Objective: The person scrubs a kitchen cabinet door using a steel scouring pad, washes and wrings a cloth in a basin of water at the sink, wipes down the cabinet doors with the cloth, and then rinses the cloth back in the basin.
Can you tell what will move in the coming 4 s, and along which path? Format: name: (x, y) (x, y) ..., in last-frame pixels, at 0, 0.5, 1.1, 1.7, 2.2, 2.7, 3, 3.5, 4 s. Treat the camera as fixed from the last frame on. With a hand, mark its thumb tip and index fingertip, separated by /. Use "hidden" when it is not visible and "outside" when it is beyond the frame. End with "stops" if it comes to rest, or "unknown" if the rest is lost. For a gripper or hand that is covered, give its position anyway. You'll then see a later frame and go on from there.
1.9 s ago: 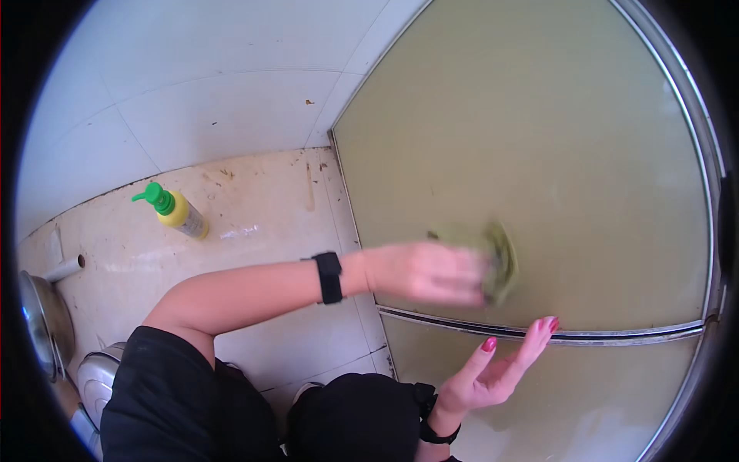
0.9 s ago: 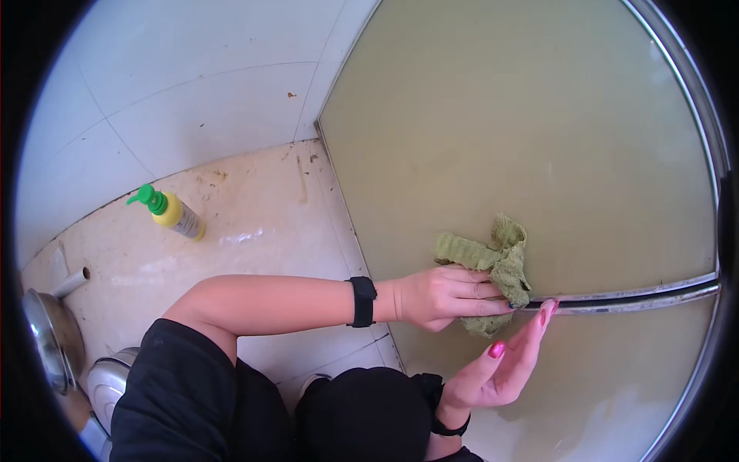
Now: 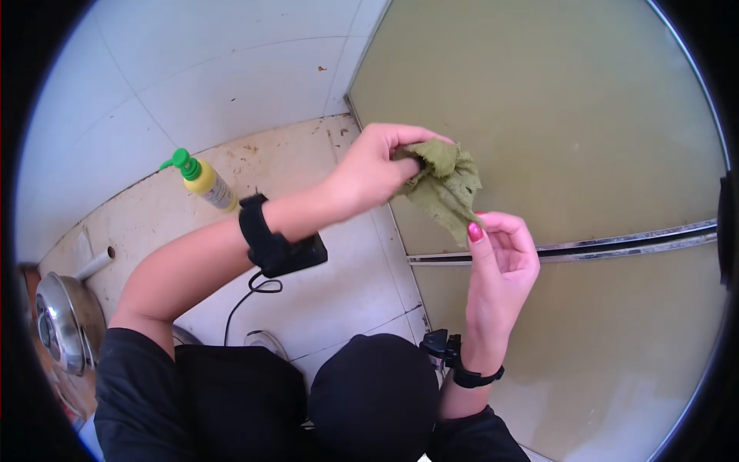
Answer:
small green cloth: (445, 185) (377, 88) (425, 137) (439, 218) (369, 124) (411, 208) (460, 227) (354, 152) (387, 122)
left hand: (421, 169)/(450, 148) (374, 80)/(372, 66) (429, 166)/(441, 142) (418, 246)/(443, 243) (362, 130)/(364, 110) (409, 219)/(403, 200) (448, 229)/(441, 214) (364, 124)/(377, 130) (382, 119)/(371, 107)
right hand: (473, 228)/(479, 219) (477, 267)/(476, 247) (452, 298)/(445, 281) (470, 268)/(471, 262) (495, 267)/(493, 269) (482, 278)/(481, 280) (479, 274)/(476, 276) (480, 284)/(477, 286) (473, 280)/(470, 281)

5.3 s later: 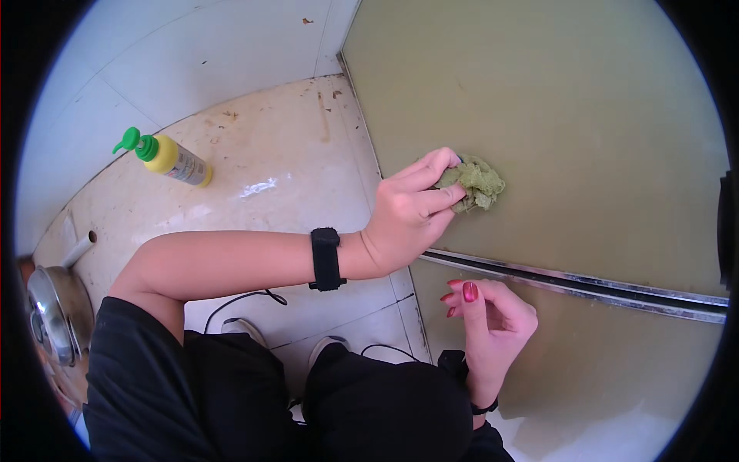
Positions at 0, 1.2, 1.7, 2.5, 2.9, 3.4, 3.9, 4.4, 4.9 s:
small green cloth: (473, 184) (336, 109) (357, 111) (478, 262) (637, 303) hidden hidden hidden hidden
left hand: (448, 201)/(461, 189) (323, 108)/(332, 101) (356, 109)/(349, 113) (474, 255)/(472, 255) (628, 289)/(626, 296) unknown
right hand: (461, 287)/(460, 286) (492, 316)/(484, 315) (480, 367)/(479, 355) (481, 373)/(487, 367) (525, 418)/(531, 415) (561, 453)/(589, 441) unknown

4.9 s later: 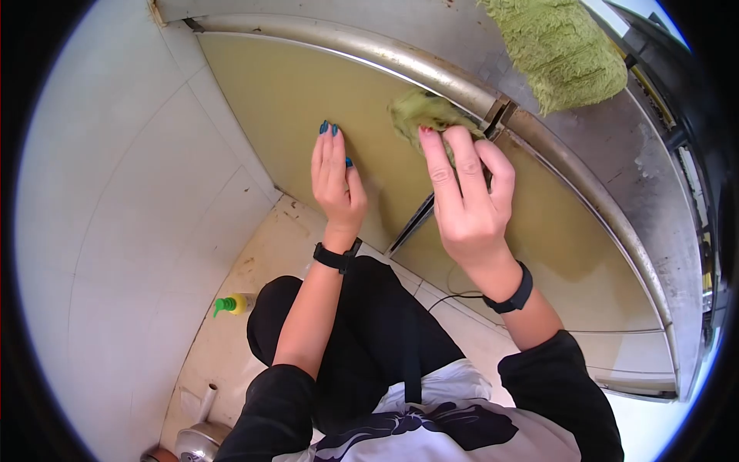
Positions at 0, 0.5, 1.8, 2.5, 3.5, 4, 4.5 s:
small green cloth: (427, 118) (400, 225) (302, 253) (371, 311) (383, 223) (335, 192) hidden
larger green cloth: (558, 49) (558, 49) (408, 293) (414, 271) (604, 402) (590, 322) (589, 320)
left hand: (342, 167)/(339, 130) (329, 215)/(333, 185) (301, 258)/(317, 228) (376, 308)/(406, 290) (389, 218)/(394, 206) (340, 187)/(339, 176) (407, 232)/(422, 197)
right hand: (448, 163)/(435, 132) (412, 251)/(408, 238) (434, 273)/(424, 266) (477, 278)/(482, 261) (608, 340)/(627, 334) (587, 290)/(607, 293) (610, 303)/(636, 306)

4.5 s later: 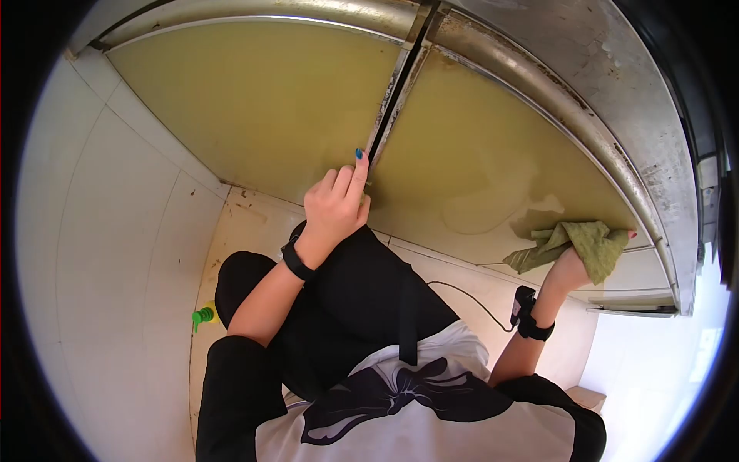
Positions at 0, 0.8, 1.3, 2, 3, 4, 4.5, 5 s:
small green cloth: hidden hidden (359, 200) (356, 216) (330, 234) (329, 219) (304, 226) (301, 228)
larger green cloth: (574, 246) (595, 232) (584, 222) (447, 146) (366, 185) (490, 206) (496, 235) (507, 184)
left hand: (357, 191)/(364, 149) (344, 198)/(356, 156) (358, 196)/(356, 154) (356, 208)/(335, 178) (315, 230)/(302, 211) (310, 217)/(297, 192) (289, 218)/(280, 195) (275, 224)/(277, 214)
right hand: (594, 226)/(623, 225) (557, 233)/(603, 219) (551, 214)/(613, 214) (470, 175)/(497, 140) (357, 202)/(352, 194) (464, 217)/(476, 197) (492, 250)/(490, 243) (451, 199)/(475, 184)

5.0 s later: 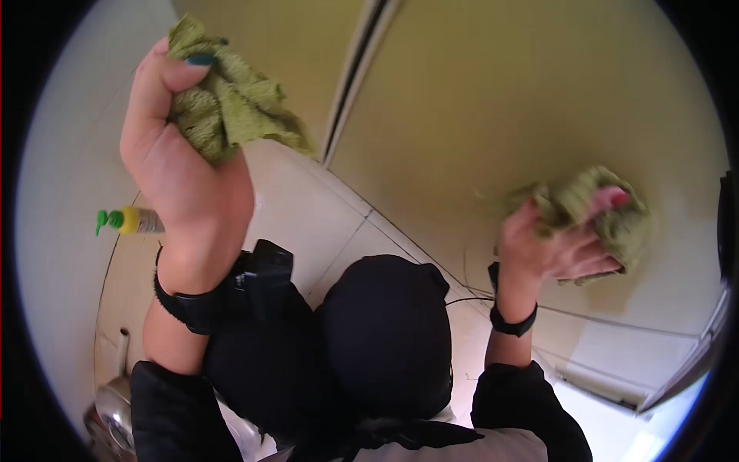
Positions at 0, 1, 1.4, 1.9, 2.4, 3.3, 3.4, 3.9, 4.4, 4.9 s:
small green cloth: (229, 98) (219, 144) (216, 170) hidden hidden hidden hidden hidden hidden hidden
larger green cloth: (587, 217) hidden hidden (622, 334) hidden outside (194, 7) (337, 119) (591, 294) (581, 403)
left hand: (175, 63)/(190, 41) (203, 192)/(163, 42) (230, 186)/(209, 134) unknown
right hand: (547, 190)/(608, 184) (444, 286)/(444, 283) (552, 354)/(547, 365) (625, 343)/(630, 346) unknown

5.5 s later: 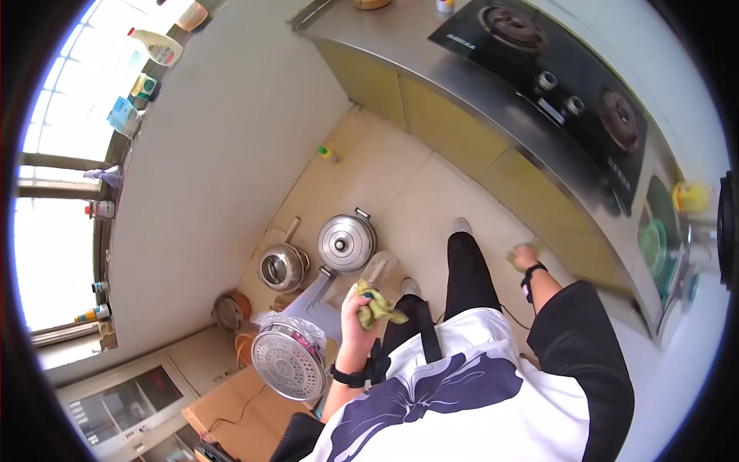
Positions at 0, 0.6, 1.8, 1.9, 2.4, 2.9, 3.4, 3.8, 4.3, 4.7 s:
small green cloth: (374, 306) (389, 344) (576, 293) (587, 278) (644, 283) hidden hidden hidden hidden hidden
larger green cloth: (525, 253) (489, 394) (549, 366) (568, 359) (636, 333) (675, 265) (655, 248) (648, 243) (644, 245) (665, 239)
left hand: (364, 294)/(363, 284) (391, 332)/(399, 333) (583, 289)/(579, 290) (596, 263)/(588, 278) (650, 282)/(649, 279) (662, 267)/(657, 257) (647, 254)/(644, 254) stops
right hand: (518, 261)/(517, 260) (495, 393)/(497, 392) (560, 366)/(560, 363) (582, 358)/(582, 354) (643, 333)/(645, 328) (669, 284)/(669, 279) (648, 259)/(651, 246) (645, 250)/(648, 233) (641, 250)/(644, 240) (667, 244)/(669, 237)

